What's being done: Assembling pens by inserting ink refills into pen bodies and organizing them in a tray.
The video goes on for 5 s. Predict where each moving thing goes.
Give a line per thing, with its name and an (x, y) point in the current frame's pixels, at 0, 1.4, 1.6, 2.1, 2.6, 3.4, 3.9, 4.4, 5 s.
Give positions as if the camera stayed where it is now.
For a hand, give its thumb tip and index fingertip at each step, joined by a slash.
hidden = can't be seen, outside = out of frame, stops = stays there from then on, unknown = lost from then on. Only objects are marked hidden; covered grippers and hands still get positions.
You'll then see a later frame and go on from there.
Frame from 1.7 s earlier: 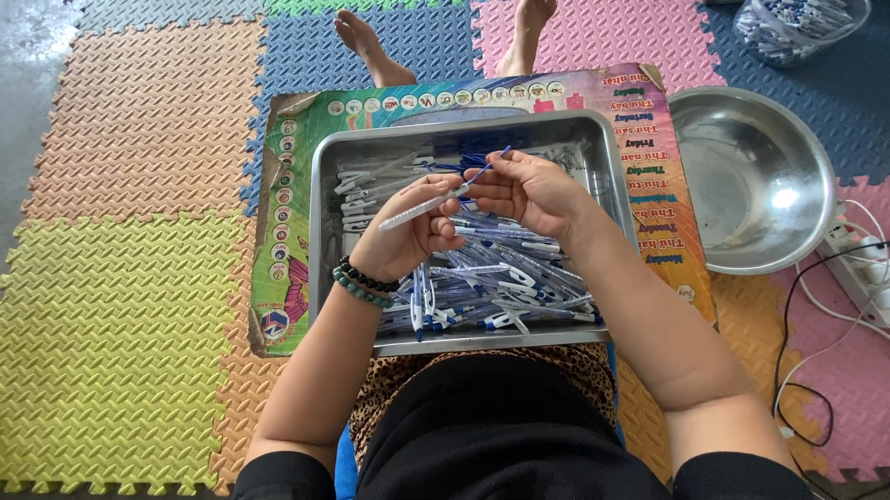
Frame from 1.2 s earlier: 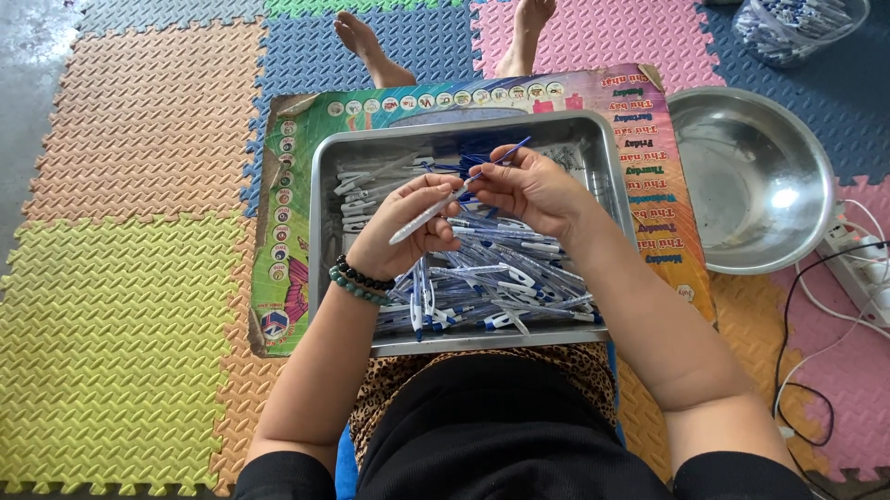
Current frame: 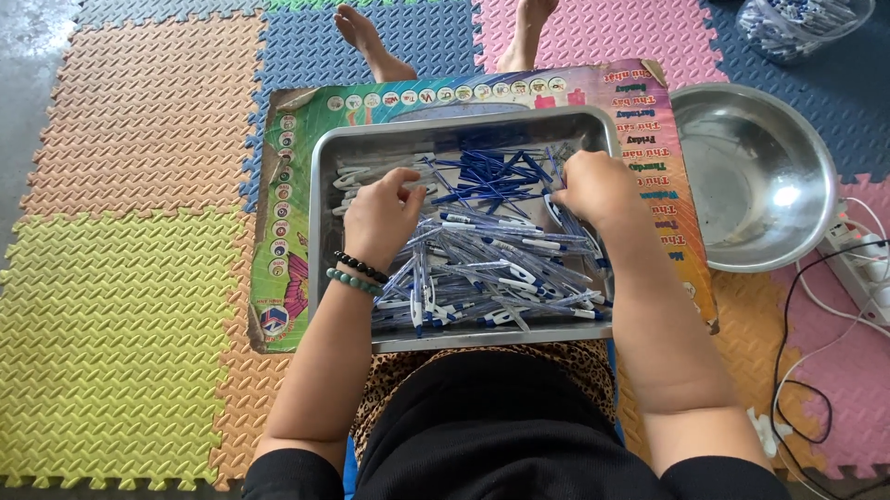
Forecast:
thin blue ink refill: hidden (525, 128) (512, 139) (511, 152) (512, 169) (552, 140) (579, 126) (551, 135) (519, 146)
clear pen with white clip: (567, 222) (462, 200) (463, 198) (457, 194) (462, 193) (469, 202) (480, 228) (460, 215) (432, 195)
blue pen plunger: hidden hidden hidden hidden hidden (473, 141) (513, 147) hidden hidden
left hand: (419, 193)/(415, 180) (457, 193)/(464, 163) (462, 192)/(471, 161) (459, 192)/(461, 160) (465, 196)/(467, 164) (472, 202)/(476, 175) (482, 231)/(494, 206) (459, 203)/(454, 163) (433, 174)/(448, 177)
right hand: (561, 196)/(569, 193) (503, 143)/(496, 134) (487, 155)/(484, 147) (481, 158)/(492, 154) (461, 188)/(475, 177) (501, 146)/(496, 134) (536, 109)/(522, 117) (477, 177)/(501, 127) (486, 162)/(474, 162)

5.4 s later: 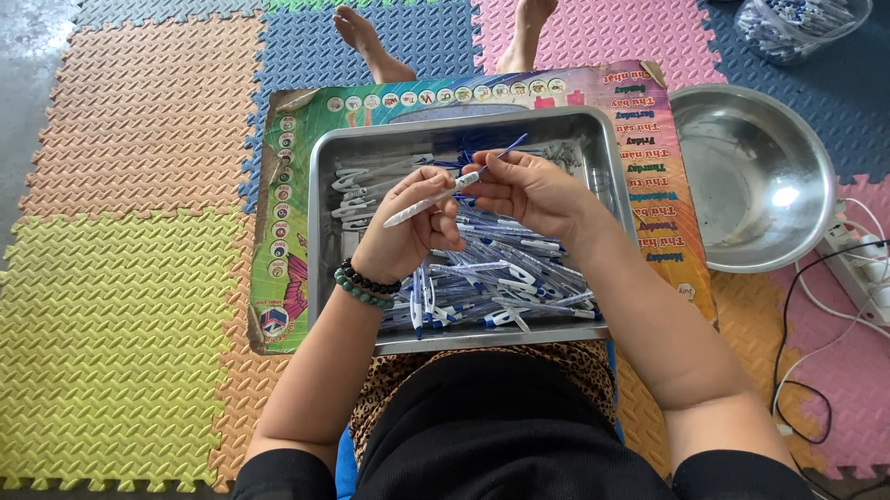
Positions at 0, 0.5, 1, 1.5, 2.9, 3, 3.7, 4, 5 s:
thin blue ink refill: (502, 153) (584, 106) (584, 113) hidden (510, 155) (516, 162) (505, 182) (513, 194) (567, 135)
clear pen with white clip: (431, 200) (398, 170) (375, 176) hidden hidden hidden hidden hidden hidden
clear pen with white clip: hidden hidden hidden hidden (467, 192) (467, 193) (466, 192) (465, 197) (480, 235)
left hand: (434, 174)/(446, 178) (395, 160)/(393, 158) (382, 184)/(366, 174) (404, 187)/(393, 157) (468, 193)/(469, 163) (468, 193)/(468, 163) (468, 195)/(462, 164) (465, 196)/(460, 167) (484, 231)/(488, 183)
right hand: (495, 156)/(479, 156) (554, 110)/(553, 113) (575, 127)/(561, 118) (545, 223)/(548, 223) (470, 182)/(483, 169) (469, 180)/(485, 167) (470, 185)/(479, 181) (467, 190)/(470, 187) (523, 130)/(530, 145)

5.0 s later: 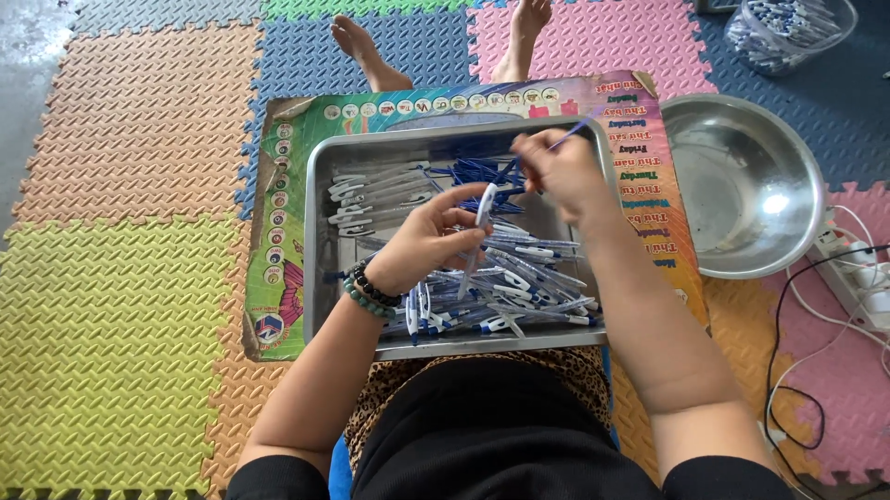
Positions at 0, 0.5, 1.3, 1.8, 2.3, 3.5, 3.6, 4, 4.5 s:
thin blue ink refill: (562, 140) (529, 155) (477, 178) (510, 142) (597, 99) hidden hidden hidden (469, 148)
clear pen with white clip: (476, 239) (467, 228) (442, 221) (439, 220) (387, 179) (365, 186) stops
clear pen with white clip: hidden hidden hidden hidden hidden hidden (416, 211) (429, 221) (409, 173)
left hand: (479, 234)/(483, 187) (464, 214)/(470, 182) (446, 194)/(458, 185) (446, 193)/(457, 183) (373, 178)/(363, 163) (411, 228)/(409, 222) (421, 213)/(426, 202) (438, 202)/(444, 188) (394, 164)/(402, 150)
right hand: (519, 135)/(525, 150) (476, 169)/(484, 149) (491, 151)/(471, 162) (511, 140)/(496, 147) (578, 117)/(577, 123) (531, 134)/(526, 134) (493, 164)/(482, 159) (465, 189)/(460, 179) (467, 182)/(466, 186)

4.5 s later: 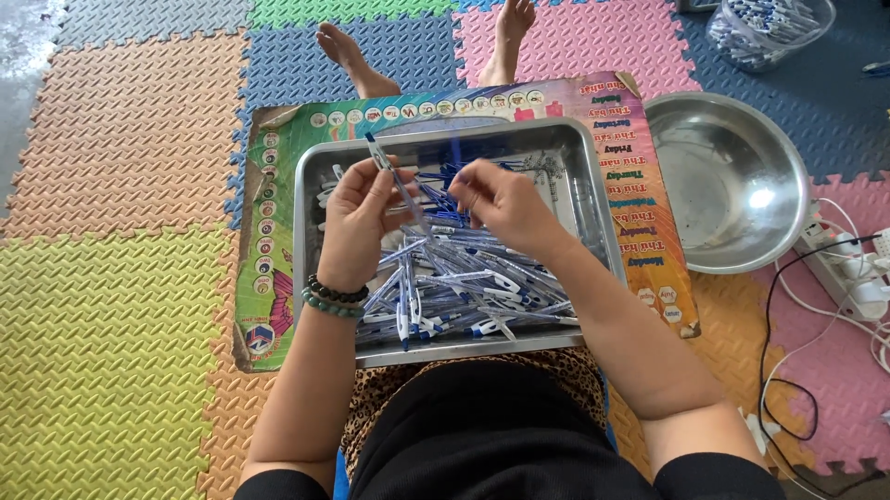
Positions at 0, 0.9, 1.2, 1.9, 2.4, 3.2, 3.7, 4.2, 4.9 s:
thin blue ink refill: (456, 156) (495, 175) (492, 185) (513, 175) (529, 162) (544, 150) hidden hidden hidden
clear pen with white clip: (398, 181) (445, 211) (445, 211) (449, 216) (466, 243) (456, 257) (457, 253) stops
left hand: (383, 172)/(390, 158) (448, 213)/(436, 167) (449, 214)/(434, 168) (452, 214)/(440, 173) (468, 243)/(468, 203) (459, 253)/(463, 186) (457, 245)/(460, 187) (463, 241)/(464, 187) (455, 228)/(470, 205)
right hand: (454, 189)/(454, 193) (451, 197)/(462, 186) (448, 200)/(459, 194) (468, 180)/(469, 174) (470, 170)/(472, 181) (495, 161)/(495, 167) (468, 178)/(466, 183) (481, 188)/(476, 203) (488, 178)/(480, 193)

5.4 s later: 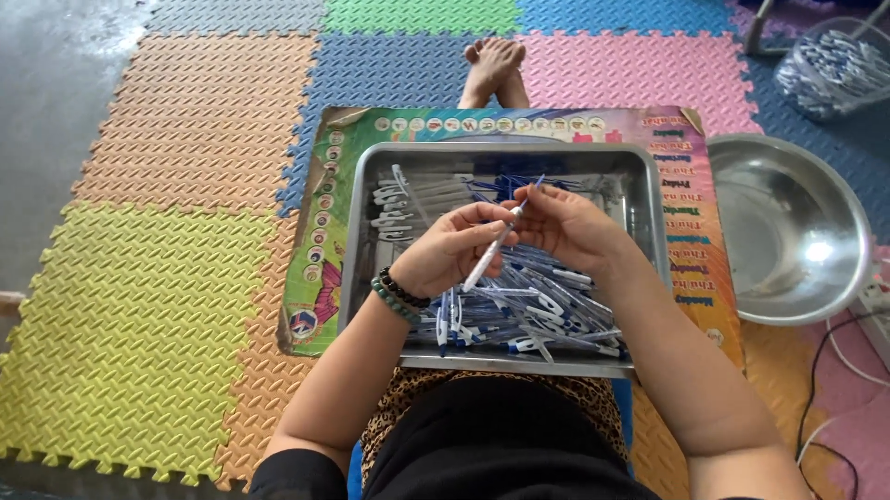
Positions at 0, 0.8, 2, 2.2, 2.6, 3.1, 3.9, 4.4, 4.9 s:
thin blue ink refill: (530, 193) hidden hidden hidden hidden hidden hidden (639, 123) (587, 162)
clear pen with white clip: (492, 249) (470, 212) (430, 213) hidden hidden hidden hidden hidden hidden
left hand: (496, 224)/(508, 214) (463, 181)/(472, 181) (408, 215)/(431, 189) (418, 211)/(438, 173) (433, 202)/(426, 192) (416, 199)/(425, 203) (475, 207)/(482, 205) (537, 238)/(545, 241) (540, 248)/(550, 234)
right hand: (536, 187)/(517, 193) (547, 178)/(539, 180) (510, 204)/(509, 197) (510, 218)/(508, 212) (507, 199)/(505, 198) (508, 194)/(507, 195) (562, 182)/(571, 182) (635, 129)/(634, 133) (587, 167)/(595, 186)

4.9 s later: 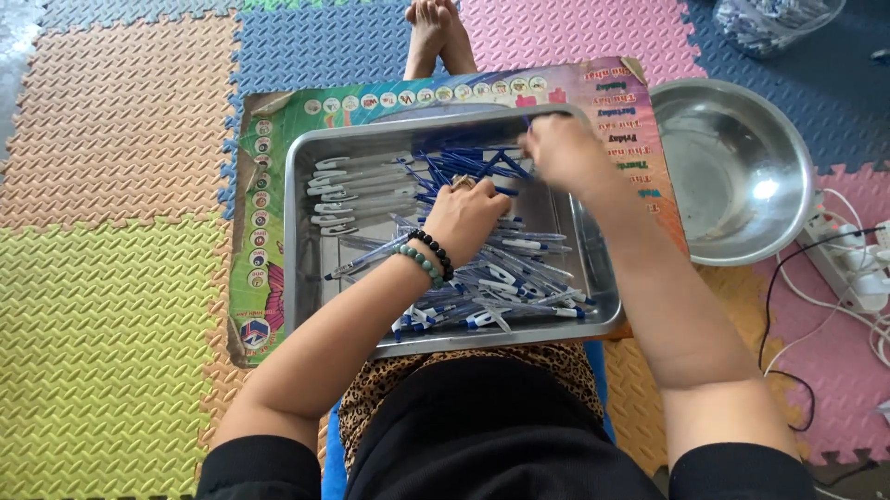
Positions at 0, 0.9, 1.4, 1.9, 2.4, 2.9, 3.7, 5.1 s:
thin blue ink refill: (530, 129) (492, 109) (475, 157) (487, 136) (492, 169) (491, 174) (523, 158) hidden
clear pen with white clip: hidden (440, 193) (445, 201) (450, 200) (444, 198) (444, 197) (452, 222) (452, 267)
left hand: (494, 223)/(501, 208) (437, 179)/(437, 148) (443, 185)/(440, 153) (456, 204)/(444, 153) (447, 197)/(430, 148) (450, 198)/(429, 148) (458, 219)/(450, 172) (452, 260)/(446, 210)
right hand: (529, 135)/(541, 153) (482, 97)/(471, 138) (446, 178)/(454, 171) (456, 165)/(464, 153) (451, 179)/(465, 174) (451, 185)/(466, 181) (469, 155)/(467, 153) (456, 156)/(468, 138)

